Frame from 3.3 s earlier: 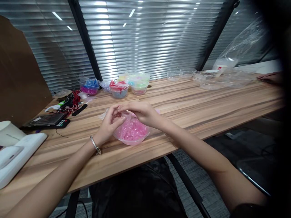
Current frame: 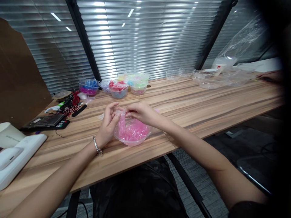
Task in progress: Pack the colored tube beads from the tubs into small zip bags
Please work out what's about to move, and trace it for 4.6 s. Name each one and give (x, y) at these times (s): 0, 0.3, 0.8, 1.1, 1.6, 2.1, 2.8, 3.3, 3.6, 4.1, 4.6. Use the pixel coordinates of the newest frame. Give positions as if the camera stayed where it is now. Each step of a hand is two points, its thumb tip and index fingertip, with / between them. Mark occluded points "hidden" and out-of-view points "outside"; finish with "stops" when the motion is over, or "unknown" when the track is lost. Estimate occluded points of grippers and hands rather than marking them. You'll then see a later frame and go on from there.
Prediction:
left hand: (120, 114)/(118, 104) (120, 115)/(117, 103) (124, 118)/(119, 104) (127, 122)/(123, 104) (126, 121)/(124, 105) (126, 119)/(123, 105) stops
right hand: (126, 114)/(126, 117) (128, 113)/(128, 116) (127, 109)/(124, 110) (126, 112)/(121, 112) (125, 114)/(120, 113) (126, 111)/(121, 109) (126, 112)/(125, 113) (126, 111)/(122, 112) stops

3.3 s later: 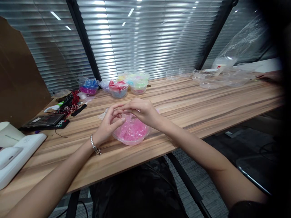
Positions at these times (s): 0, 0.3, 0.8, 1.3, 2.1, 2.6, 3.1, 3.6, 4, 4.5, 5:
small clear zip bag with pink beads: (127, 119) (127, 119) (127, 119) (125, 119) (122, 120) (117, 120) (119, 120) (121, 121) (121, 120) (122, 119) (126, 120)
left hand: (125, 119)/(123, 105) (125, 119)/(123, 105) (125, 119)/(123, 105) (124, 118)/(122, 105) (122, 116)/(121, 104) (112, 111)/(114, 103) (117, 112)/(116, 104) (119, 114)/(118, 105) (120, 115)/(120, 105) (122, 115)/(119, 104) (125, 119)/(121, 105)
right hand: (126, 111)/(122, 112) (128, 111)/(120, 110) (127, 113)/(118, 110) (125, 113)/(120, 112) (126, 112)/(119, 112) (129, 108)/(121, 107) (131, 131)/(127, 130) (127, 120)/(124, 122) (128, 116)/(125, 119) (128, 114)/(127, 118) (128, 108)/(124, 109)

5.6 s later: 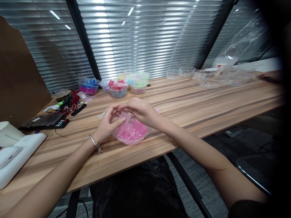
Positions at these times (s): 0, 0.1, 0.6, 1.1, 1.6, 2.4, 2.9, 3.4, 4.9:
small clear zip bag with pink beads: (127, 119) (127, 119) (126, 119) (126, 119) (127, 119) (127, 121) (127, 119) (131, 121) (134, 122)
left hand: (126, 119)/(124, 106) (126, 119)/(123, 106) (126, 118)/(123, 105) (126, 118)/(123, 106) (126, 118)/(123, 105) (125, 119)/(122, 106) (127, 119)/(123, 106) (131, 119)/(125, 107) (132, 123)/(126, 106)
right hand: (126, 111)/(118, 109) (126, 110)/(119, 109) (133, 110)/(123, 112) (130, 110)/(119, 107) (129, 112)/(116, 106) (127, 113)/(112, 105) (130, 111)/(122, 111) (144, 119)/(142, 126) (132, 113)/(131, 118)

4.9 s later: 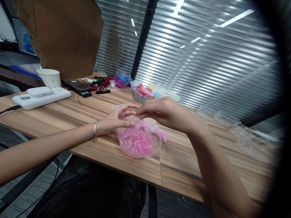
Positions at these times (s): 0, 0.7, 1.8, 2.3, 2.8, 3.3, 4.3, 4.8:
left hand: (135, 126)/(139, 108) (135, 127)/(140, 109) (136, 129)/(142, 113) (136, 130)/(143, 114) (136, 130)/(142, 114) (136, 130)/(143, 113) (137, 125)/(140, 111) (137, 126)/(140, 110)
right hand: (141, 116)/(136, 120) (142, 121)/(136, 120) (144, 121)/(132, 125) (143, 120)/(127, 122) (142, 119)/(128, 120) (145, 118)/(129, 119) (147, 139)/(146, 144) (150, 127)/(147, 133)

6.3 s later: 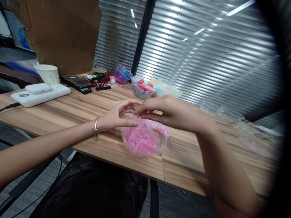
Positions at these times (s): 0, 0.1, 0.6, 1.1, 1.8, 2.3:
small clear zip bag with pink beads: (139, 123) (138, 123) (140, 129) stops
left hand: (138, 126)/(142, 105) (138, 126)/(142, 105) (138, 132)/(146, 111) (138, 135)/(148, 115) (138, 134)/(148, 115) (138, 134)/(146, 118)
right hand: (142, 118)/(134, 119) (141, 118)/(134, 118) (143, 123)/(140, 126) (143, 124)/(135, 127) (145, 120)/(138, 126) (140, 121)/(129, 120)

